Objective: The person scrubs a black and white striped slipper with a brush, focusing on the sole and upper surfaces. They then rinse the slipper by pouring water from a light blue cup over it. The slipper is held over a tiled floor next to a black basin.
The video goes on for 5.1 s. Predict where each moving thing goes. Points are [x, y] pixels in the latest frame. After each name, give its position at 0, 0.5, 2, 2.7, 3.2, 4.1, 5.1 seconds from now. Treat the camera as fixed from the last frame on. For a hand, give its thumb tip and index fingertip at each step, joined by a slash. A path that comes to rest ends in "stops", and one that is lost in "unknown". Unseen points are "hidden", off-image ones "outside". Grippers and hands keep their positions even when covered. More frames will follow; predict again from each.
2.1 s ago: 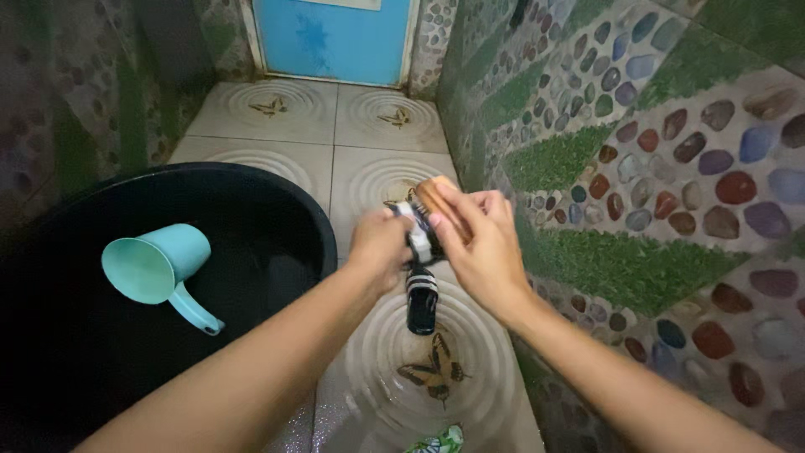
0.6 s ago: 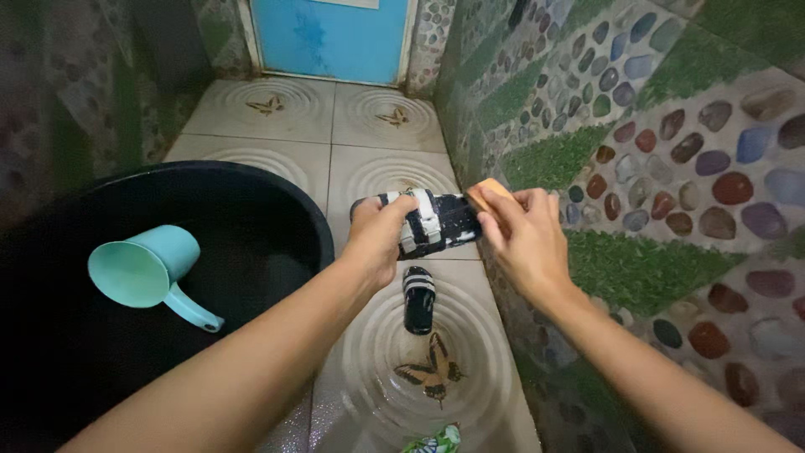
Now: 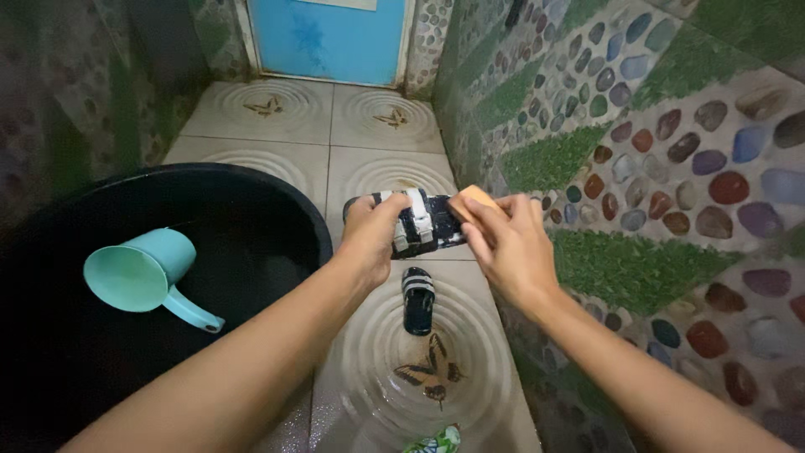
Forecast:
black slipper with white striped strap: [413, 223] [415, 225] [421, 239] [409, 228] [410, 223] [405, 224] [407, 217]
wooden scrub brush: [475, 206] [488, 205] [480, 203] [480, 208] [484, 206] [451, 216] [444, 212]
left hand: [406, 200]/[411, 200] [408, 200]/[411, 200] [417, 216]/[423, 217] [401, 204]/[400, 205] [403, 199]/[403, 198] [401, 197]/[405, 200] [374, 182]/[415, 199]
right hand: [467, 231]/[471, 202] [479, 226]/[485, 196] [476, 224]/[479, 194] [470, 234]/[471, 199] [471, 232]/[474, 199] [449, 244]/[443, 210] [425, 249]/[450, 170]

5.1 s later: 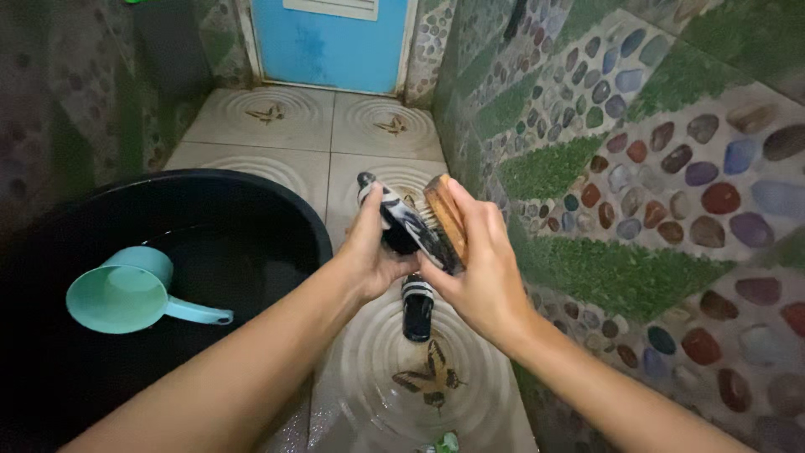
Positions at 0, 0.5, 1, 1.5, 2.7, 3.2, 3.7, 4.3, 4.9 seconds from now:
black slipper with white striped strap: [407, 224] [415, 246] [413, 209] [432, 251] [399, 243] [397, 220] [426, 254] [434, 253] [394, 222]
wooden scrub brush: [444, 219] [443, 209] [410, 235] [480, 208] [413, 222] [411, 228] [460, 201] [474, 192] [412, 231]
left hand: [375, 189]/[415, 206] [412, 206]/[447, 231] [388, 204]/[426, 222] [420, 222]/[449, 247] [398, 209]/[433, 225] [389, 203]/[424, 214] [421, 220]/[450, 247] [424, 224]/[451, 255] [384, 199]/[420, 217]
right hand: [425, 255]/[451, 178] [442, 233]/[452, 188] [411, 269]/[415, 219] [475, 220]/[487, 182] [412, 248]/[416, 205] [407, 257]/[416, 211] [456, 214]/[471, 175] [472, 202]/[485, 169] [407, 255]/[415, 212]

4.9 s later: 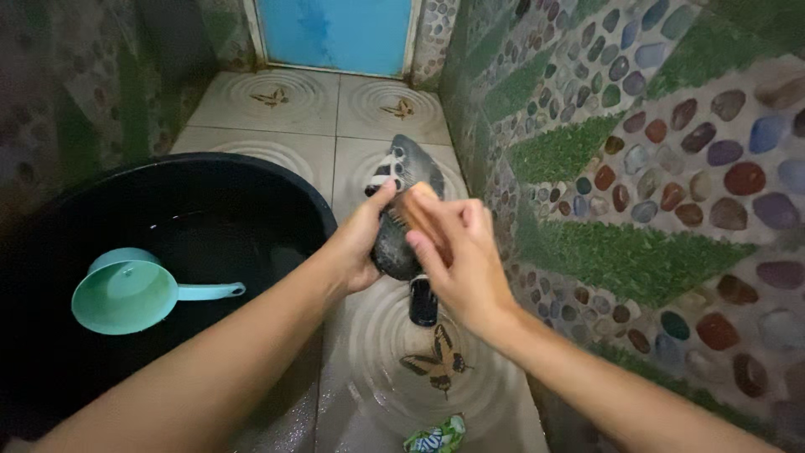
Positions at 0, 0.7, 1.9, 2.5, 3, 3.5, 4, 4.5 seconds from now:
black slipper with white striped strap: [401, 205] [405, 220] [419, 255] [412, 264] [410, 278] [387, 252] [384, 304] [368, 283]
wooden scrub brush: [420, 214] [428, 232] [475, 203] [444, 214] [483, 253] [436, 254] [426, 327] [401, 324]
left hand: [390, 182]/[427, 200] [387, 199]/[421, 215] [411, 223]/[438, 260] [416, 232]/[439, 264] [412, 254]/[425, 277] [388, 242]/[389, 242] [382, 304]/[375, 311] [368, 284]/[368, 286]
right hand: [415, 239]/[422, 193] [418, 264]/[418, 219] [469, 225]/[481, 187] [436, 243]/[443, 202] [486, 232]/[479, 238] [456, 240]/[431, 256] [446, 322]/[445, 329] [415, 325]/[413, 328]

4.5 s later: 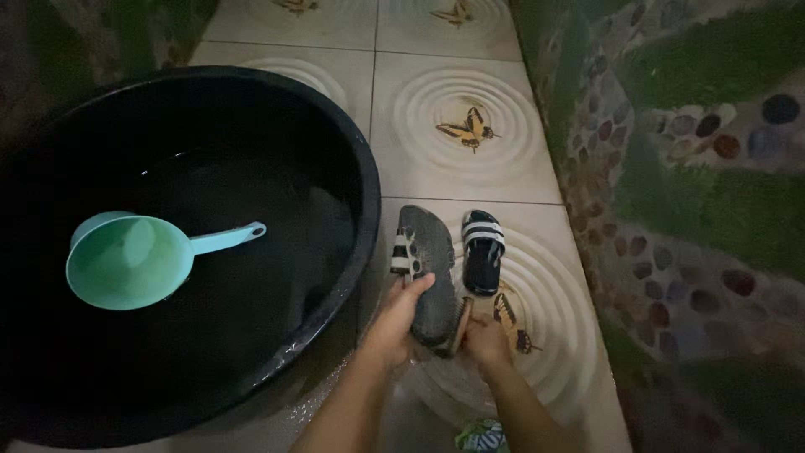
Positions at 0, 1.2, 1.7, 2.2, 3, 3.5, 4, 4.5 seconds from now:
black slipper with white striped strap: [425, 274] [297, 270] [289, 271] [296, 276] [303, 261] [307, 239] [426, 289] [461, 299]
wooden scrub brush: [460, 326] [443, 377] stops
light blue plastic dipper cup: [128, 260] [203, 282] [186, 294] [267, 222] [207, 290] [348, 216] [615, 308] [678, 392]
left hand: [428, 278]/[422, 276] [287, 277]/[305, 276] [278, 266]/[290, 280] [288, 268]/[301, 274] [295, 259]/[292, 284] [297, 237]/[337, 226] [423, 283]/[451, 283] [458, 287]/[474, 288]
right hand: [468, 322]/[464, 325] [337, 270]/[343, 260] [309, 302]/[307, 307] [263, 302]/[271, 306] [230, 323]/[242, 341] [370, 271]/[371, 290] [607, 337]/[604, 352] [659, 417]/[690, 452]

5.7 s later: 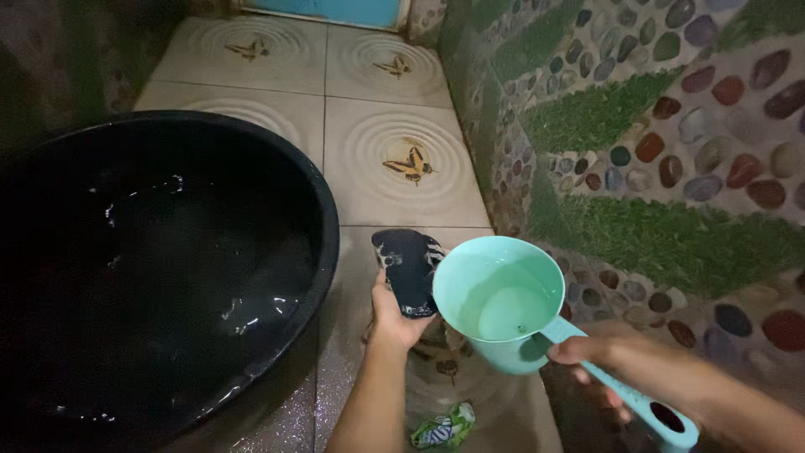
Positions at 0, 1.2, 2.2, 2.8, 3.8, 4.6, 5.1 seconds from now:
black slipper with white striped strap: [407, 269] [409, 313] [419, 315] [422, 298] [415, 209] [426, 228] [424, 264]
light blue plastic dipper cup: [499, 299] [516, 312] [518, 313] [518, 300] [524, 229] [532, 188] [521, 197]
left hand: [386, 264]/[419, 254] [403, 293]/[429, 321] [421, 320]/[397, 298] [424, 302]/[406, 287] [414, 211]/[400, 200] [416, 210]/[414, 168] [406, 234]/[414, 202]
right hand: [552, 348]/[585, 379] [583, 366]/[602, 384] [579, 372]/[592, 374] [568, 348]/[598, 379] [552, 254]/[556, 274] [544, 241]/[550, 251] [539, 261]/[551, 271]

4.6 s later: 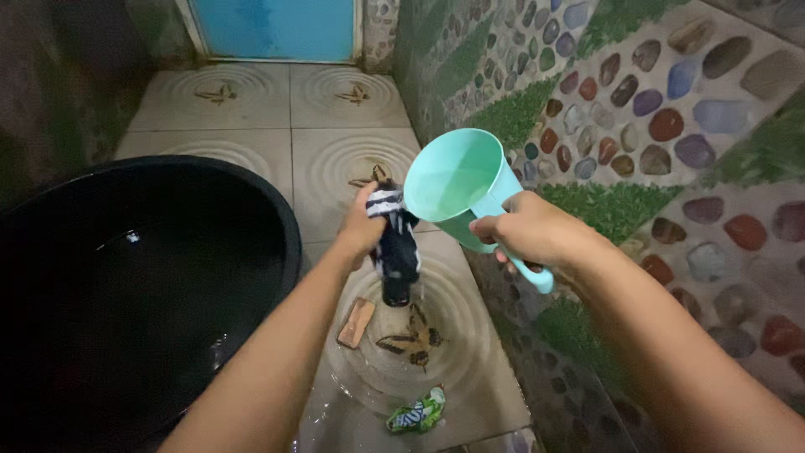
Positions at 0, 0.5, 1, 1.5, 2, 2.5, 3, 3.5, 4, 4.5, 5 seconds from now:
black slipper with white striped strap: [394, 234] [396, 266] [391, 272] [393, 271] [395, 262] [396, 270] [402, 277] [405, 275] [403, 269] [399, 268] [407, 269]
light blue plastic dipper cup: [460, 185] [452, 194] [450, 185] [462, 190] [444, 186] [438, 181] [444, 180] [444, 192] [446, 193] [452, 189] [457, 180]
left hand: [382, 219]/[376, 183] [376, 242]/[381, 213] [384, 246]/[375, 242] [388, 256]/[378, 221] [382, 228]/[361, 193] [383, 223]/[380, 202] [404, 237]/[399, 216] [417, 238]/[410, 227] [394, 223]/[390, 226] [395, 219]/[393, 223] [402, 223]/[409, 227]
right hand: [475, 227]/[484, 236] [472, 243]/[486, 252] [474, 235]/[488, 242] [485, 233]/[498, 243] [468, 230]/[482, 239] [461, 230]/[477, 237] [468, 230]/[483, 229] [468, 239]/[488, 222] [473, 235]/[489, 205] [479, 236]/[495, 201] [497, 233]/[505, 193]

